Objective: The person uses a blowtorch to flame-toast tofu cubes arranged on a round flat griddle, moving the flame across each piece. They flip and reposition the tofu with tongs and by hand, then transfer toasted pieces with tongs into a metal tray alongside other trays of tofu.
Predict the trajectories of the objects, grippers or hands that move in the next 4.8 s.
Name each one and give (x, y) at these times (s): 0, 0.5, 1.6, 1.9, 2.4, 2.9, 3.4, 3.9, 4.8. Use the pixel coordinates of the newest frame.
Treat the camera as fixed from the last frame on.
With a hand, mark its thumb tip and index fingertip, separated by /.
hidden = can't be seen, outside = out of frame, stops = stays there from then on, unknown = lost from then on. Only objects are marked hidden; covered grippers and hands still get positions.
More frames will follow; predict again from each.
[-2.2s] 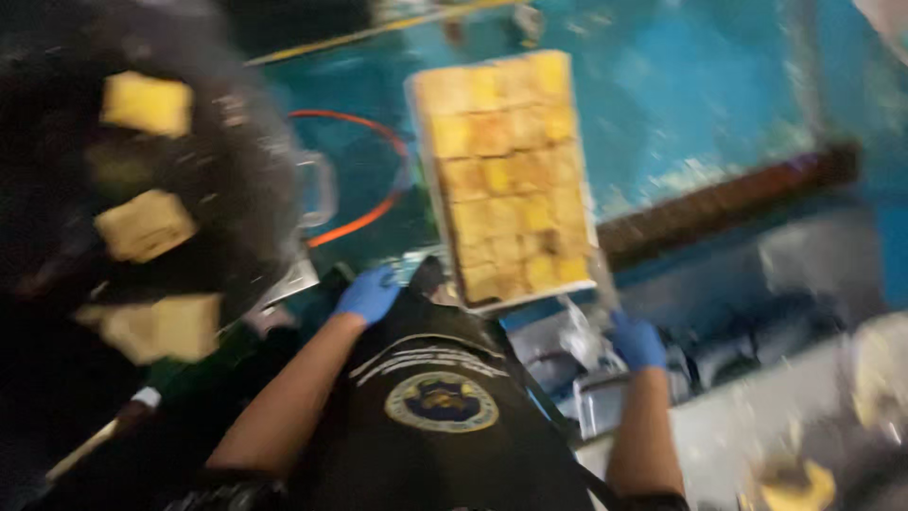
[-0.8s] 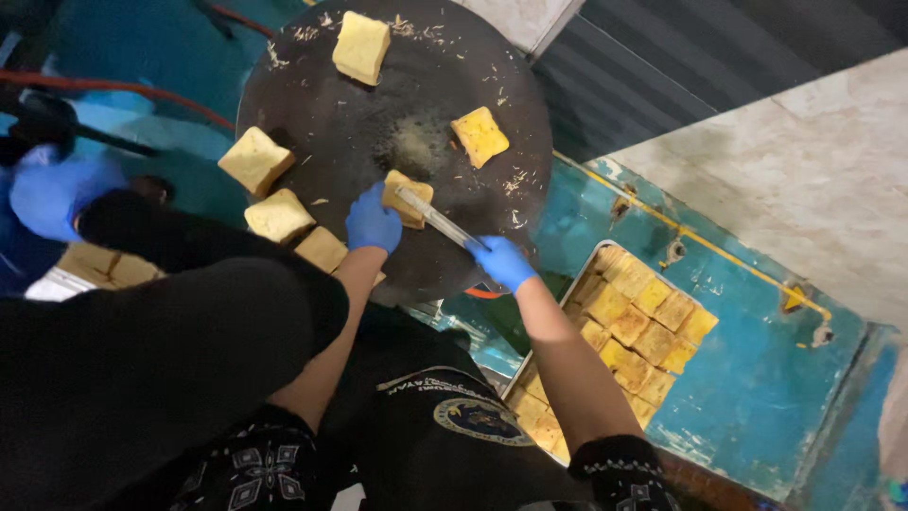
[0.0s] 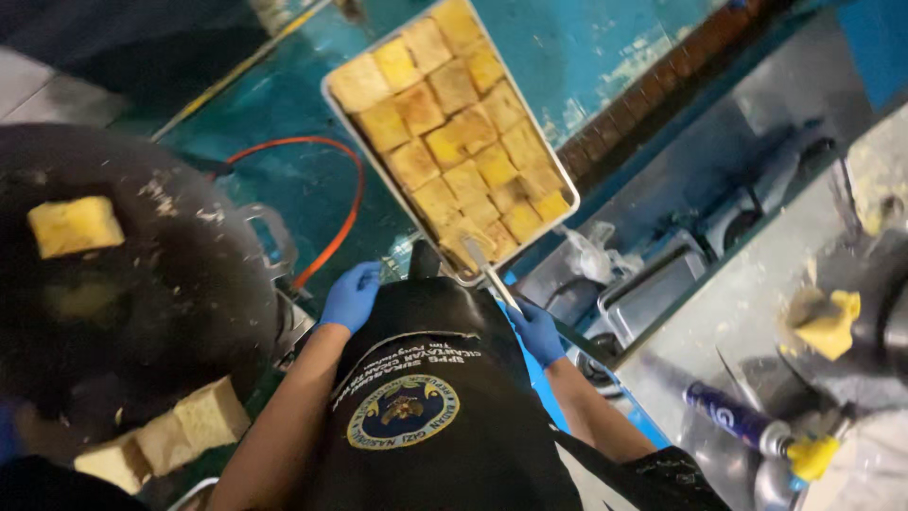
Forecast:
metal tongs: (491, 275) (511, 248) (584, 268) (511, 191) (279, 134) (235, 121) (313, 132) (406, 184) (364, 199)
browned tofu piece: (467, 244) (484, 250) hidden hidden hidden hidden hidden hidden hidden
golden yellow tofu piece: (75, 226) (75, 226) (75, 226) (75, 226) (75, 226) (55, 218) (162, 184) (295, 208) (245, 225)
left hand: (379, 273)/(380, 261) (465, 264)/(465, 253) (530, 213)/(529, 213) (465, 211)/(468, 213) (411, 238)/(411, 230) (390, 258)/(375, 255) (392, 265)/(390, 260) (383, 234)/(341, 210) (372, 254)/(346, 239)
right hand: (503, 302)/(504, 292) (510, 266)/(512, 264) (593, 295)/(587, 305) (538, 219)/(535, 224) (313, 133)/(330, 144) (235, 127)/(264, 135) (326, 136)/(344, 144) (444, 197)/(443, 195) (398, 220)/(403, 226)

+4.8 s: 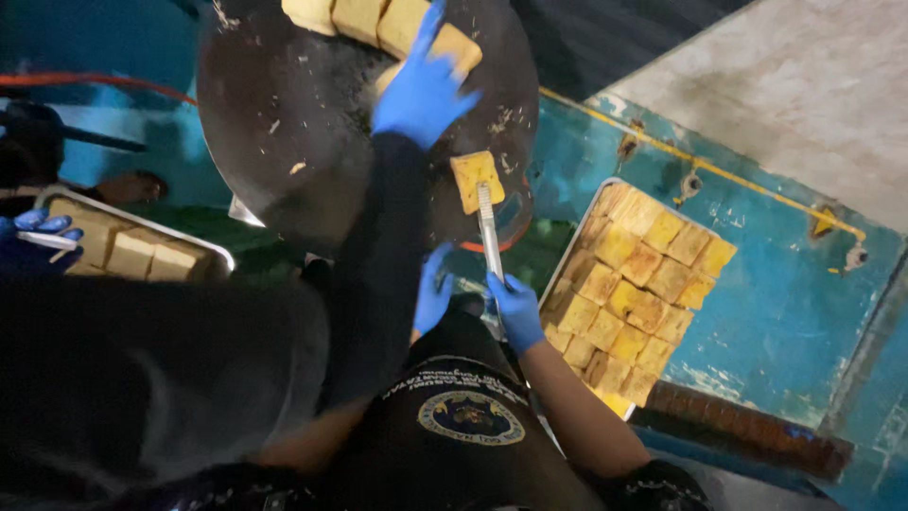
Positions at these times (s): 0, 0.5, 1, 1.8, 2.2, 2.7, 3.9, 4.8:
metal tongs: (490, 234) (481, 297) (496, 295) (484, 260) (502, 261) (513, 255) (509, 293) (471, 279)
golden yellow tofu piece: (477, 180) (465, 232) (464, 230) (461, 212) (453, 216) (450, 205) stops
left hand: (451, 267)/(452, 239) (440, 275)/(454, 232) (448, 295)/(459, 257) (447, 257)/(446, 220) (446, 237)/(453, 232) (455, 234)/(460, 229) (464, 270)/(465, 225) (439, 214)/(430, 172)
right hand: (489, 272)/(484, 278) (490, 343)/(489, 339) (502, 343)/(496, 343) (497, 308)/(497, 305) (540, 311)/(536, 276) (558, 296)/(553, 271) (523, 349)/(512, 344) (481, 326)/(481, 311)

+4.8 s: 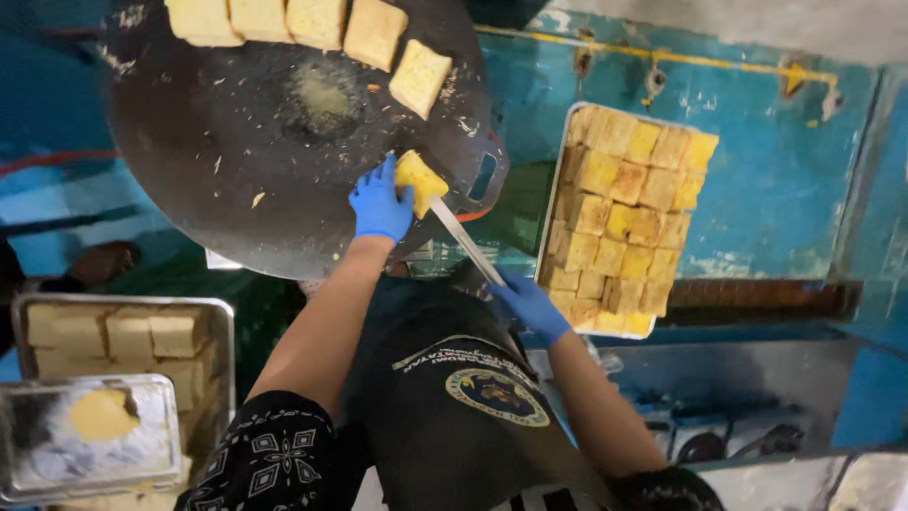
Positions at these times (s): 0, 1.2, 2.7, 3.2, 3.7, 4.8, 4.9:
metal tongs: (465, 243) (504, 329) (413, 125) outside outside (365, 66) (376, 78)
golden yellow tofu piece: (420, 182) (517, 299) hidden hidden hidden hidden hidden
pale tofu piece: (201, 18) (201, 18) (201, 18) outside outside stops
left hand: (414, 189)/(391, 149) (450, 300)/(458, 288) (406, 247)/(403, 251) (346, 282)/(343, 288) (357, 275)/(356, 282) (343, 272)/(340, 278) (342, 272)/(340, 279)
right hand: (489, 285)/(484, 270) (490, 355)/(489, 344) (453, 165)/(453, 120) (349, 21)/outside outside (404, 99)/(413, 53) (413, 103)/(423, 58)

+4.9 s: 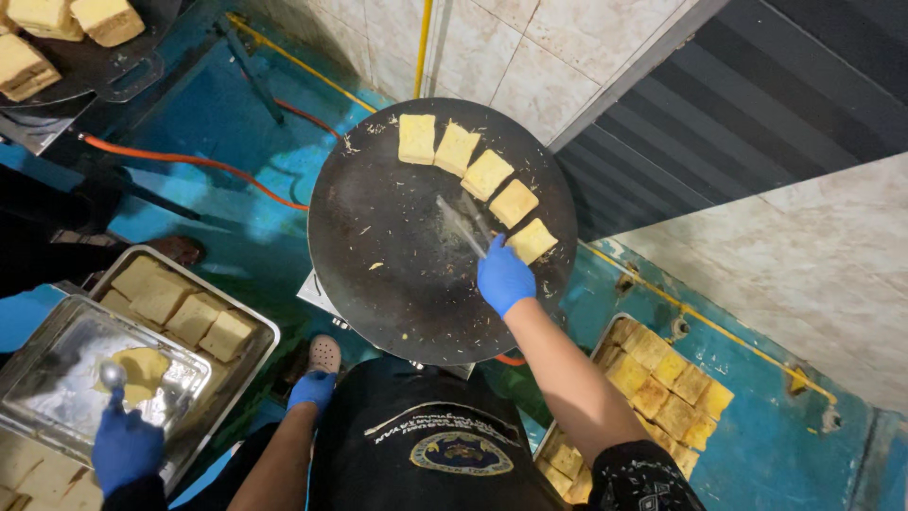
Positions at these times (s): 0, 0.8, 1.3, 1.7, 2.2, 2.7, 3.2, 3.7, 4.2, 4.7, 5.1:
metal tongs: (464, 226) (486, 257) (519, 301) (554, 285) (560, 250) (582, 296) (584, 316) (537, 326) (562, 357) (580, 357) (573, 318)
pale tofu piece: (227, 335) (227, 335) (227, 335) (227, 335) (227, 335) (239, 333) (250, 331) (349, 229) (375, 178) (381, 171) (373, 166)
left hand: (344, 361)/(336, 367) (343, 360)/(334, 362) (350, 365)/(342, 370) (362, 357)/(353, 363) (341, 348)/(327, 352) (272, 322)/(291, 318) (269, 341)/(290, 329) (369, 250)/(351, 234) (399, 213)/(348, 183) (416, 208)/(357, 179) (276, 286)/(270, 293)
right hand: (482, 256)/(505, 230) (501, 298)/(523, 273) (536, 340)/(556, 317) (569, 328)/(584, 310) (581, 298)/(577, 277) (612, 354)/(606, 325) (610, 381)/(610, 347) (555, 388)/(564, 354) (568, 420)/(578, 390) (589, 421)/(599, 393) (593, 380)/(592, 350)

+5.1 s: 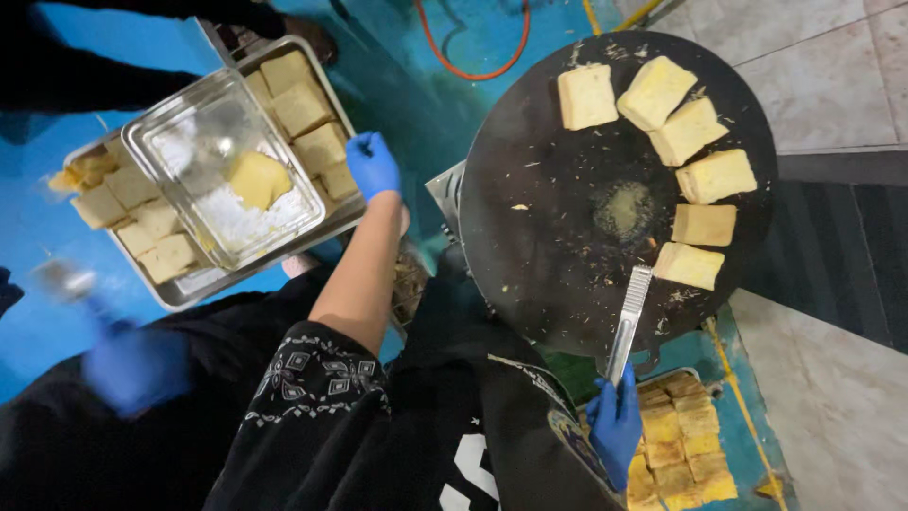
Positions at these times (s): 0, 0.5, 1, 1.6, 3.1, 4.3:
metal tongs: (627, 326) (639, 376) (634, 400) (616, 368) (605, 292) (582, 265)
pale tofu piece: (338, 179) (338, 179) (322, 147) (383, 136) (539, 135) (539, 135)
left hand: (381, 130)/(372, 133) (311, 140)/(336, 147) (295, 132)/(325, 135) (379, 145)/(381, 146) (539, 306)/(529, 303) (531, 285)/(523, 283)
right hand: (606, 388)/(623, 363) (620, 441)/(641, 414) (615, 465)/(642, 434) (597, 432)/(623, 408) (584, 343)/(604, 322) (571, 321)/(590, 298)

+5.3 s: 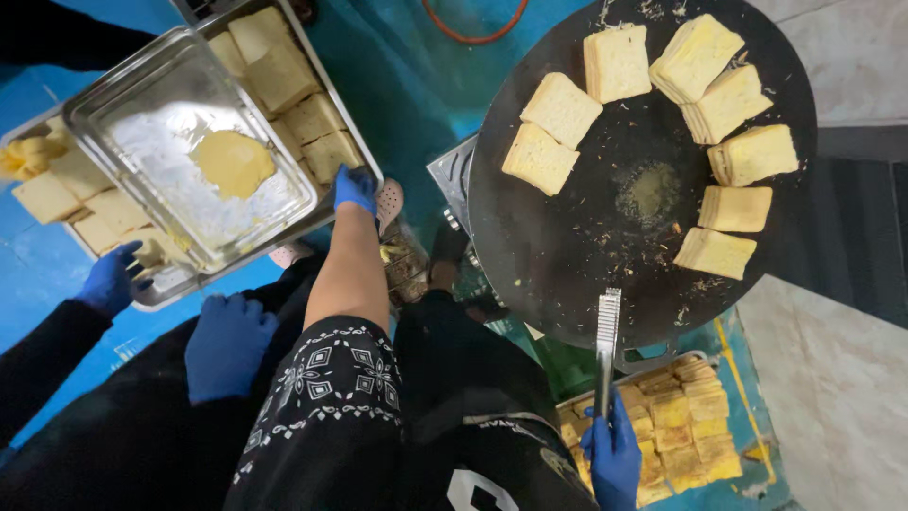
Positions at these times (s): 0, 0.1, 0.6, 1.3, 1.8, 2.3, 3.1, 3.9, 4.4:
metal tongs: (606, 352) (603, 364) (603, 372) (581, 280) (543, 252) (543, 237) (635, 355) (609, 332) (593, 288)
pale tofu piece: (331, 155) (331, 157) (326, 160) (454, 207) (536, 228) stops
pale tofu piece: hidden hidden hidden (306, 102) (306, 102) (306, 102) (315, 134) (344, 142) (536, 262)
left hand: (332, 142)/(350, 141) (324, 146)/(345, 138) (307, 147)/(332, 154) (435, 188)/(435, 178) (472, 207)/(460, 192) (499, 199)/(481, 169) (316, 126)/(338, 119) (346, 144)/(356, 145) (514, 260)/(502, 235)
right hand: (598, 420)/(611, 391) (595, 432)/(612, 401) (591, 442)/(611, 406) (566, 345)/(587, 316) (541, 307)/(557, 286) (550, 280)/(553, 260) (629, 426)/(639, 398) (598, 404)/(616, 376) (564, 344)/(585, 324)

